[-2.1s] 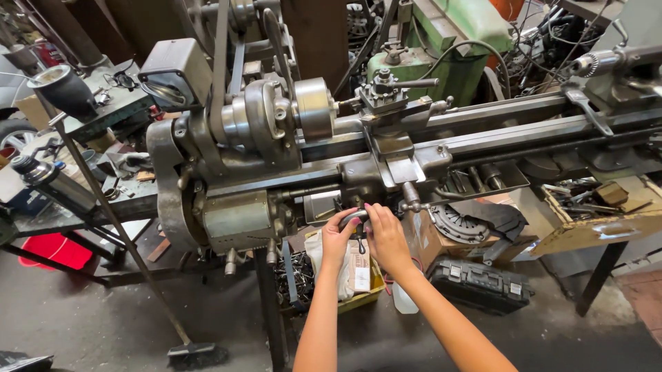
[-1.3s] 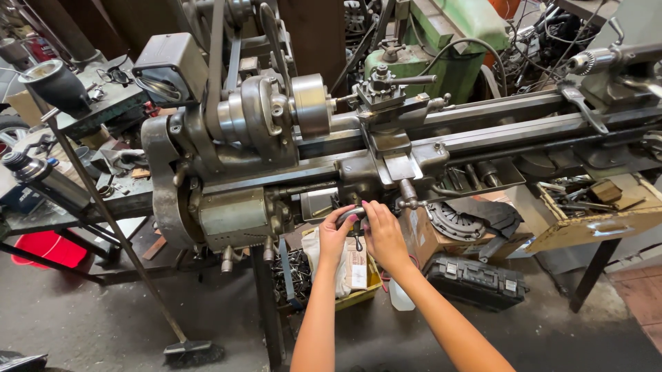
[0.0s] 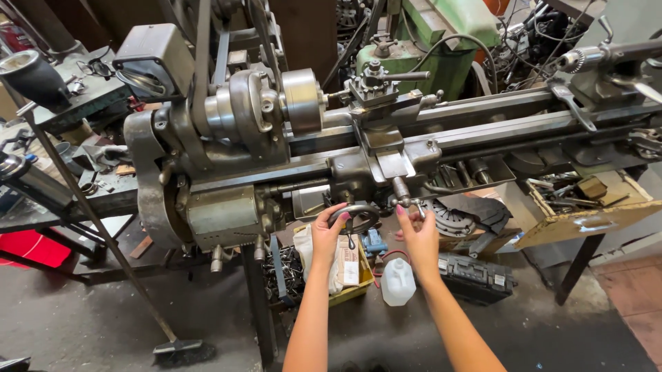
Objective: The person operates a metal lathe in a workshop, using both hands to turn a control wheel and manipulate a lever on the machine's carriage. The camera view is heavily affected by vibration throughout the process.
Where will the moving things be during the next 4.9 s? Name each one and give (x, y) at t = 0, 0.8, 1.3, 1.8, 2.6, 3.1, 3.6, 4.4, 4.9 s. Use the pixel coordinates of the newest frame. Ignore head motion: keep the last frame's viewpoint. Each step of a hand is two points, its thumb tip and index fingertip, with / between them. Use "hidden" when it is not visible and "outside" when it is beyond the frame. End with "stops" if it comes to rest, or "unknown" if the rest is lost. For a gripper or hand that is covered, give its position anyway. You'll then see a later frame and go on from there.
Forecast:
left hand: (348, 212)/(344, 202) (347, 212)/(343, 202) (346, 212)/(343, 202) (347, 212)/(343, 202) (365, 209)/(359, 204) (369, 210)/(362, 206) (379, 212)/(370, 207) (359, 210)/(353, 204) (355, 209)/(350, 204)
right hand: (398, 207)/(410, 216) (391, 204)/(414, 221) (390, 201)/(416, 217) (391, 203)/(417, 217) (389, 205)/(416, 222) (383, 206)/(415, 219) (381, 211)/(397, 227) (404, 192)/(402, 215) (403, 208)/(405, 210)

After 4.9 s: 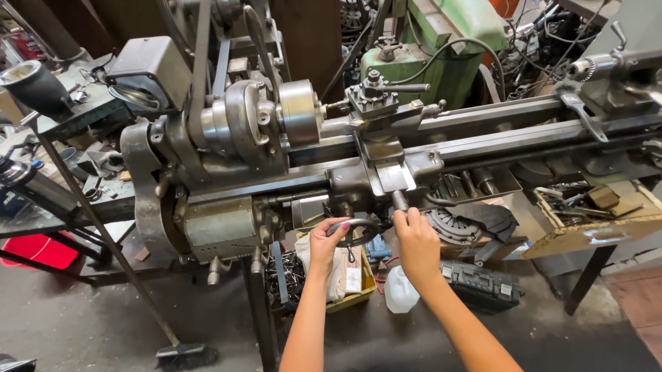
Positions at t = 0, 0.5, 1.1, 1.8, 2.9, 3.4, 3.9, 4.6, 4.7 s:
right hand: (401, 222)/(403, 225) (391, 217)/(396, 224) (413, 230)/(394, 199) (403, 240)/(408, 248) (376, 233)/(361, 214) stops

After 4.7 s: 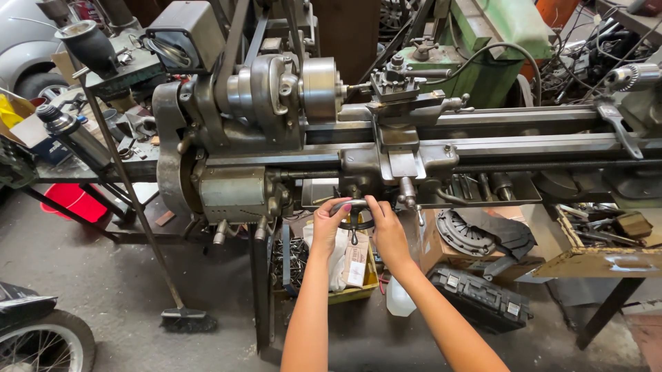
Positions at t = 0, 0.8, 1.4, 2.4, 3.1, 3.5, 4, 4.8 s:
left hand: (353, 204)/(349, 197) (354, 204)/(349, 196) (354, 203)/(350, 196) (351, 204)/(348, 196) (352, 204)/(348, 196) (353, 204)/(349, 196) (351, 207)/(348, 188) (168, 44)/(160, 64)
right hand: (380, 224)/(367, 196) (380, 221)/(367, 196) (380, 221)/(367, 196) (380, 223)/(365, 195) (380, 223)/(366, 195) (380, 224)/(368, 196) (368, 222)/(372, 197) (354, 223)/(371, 192)

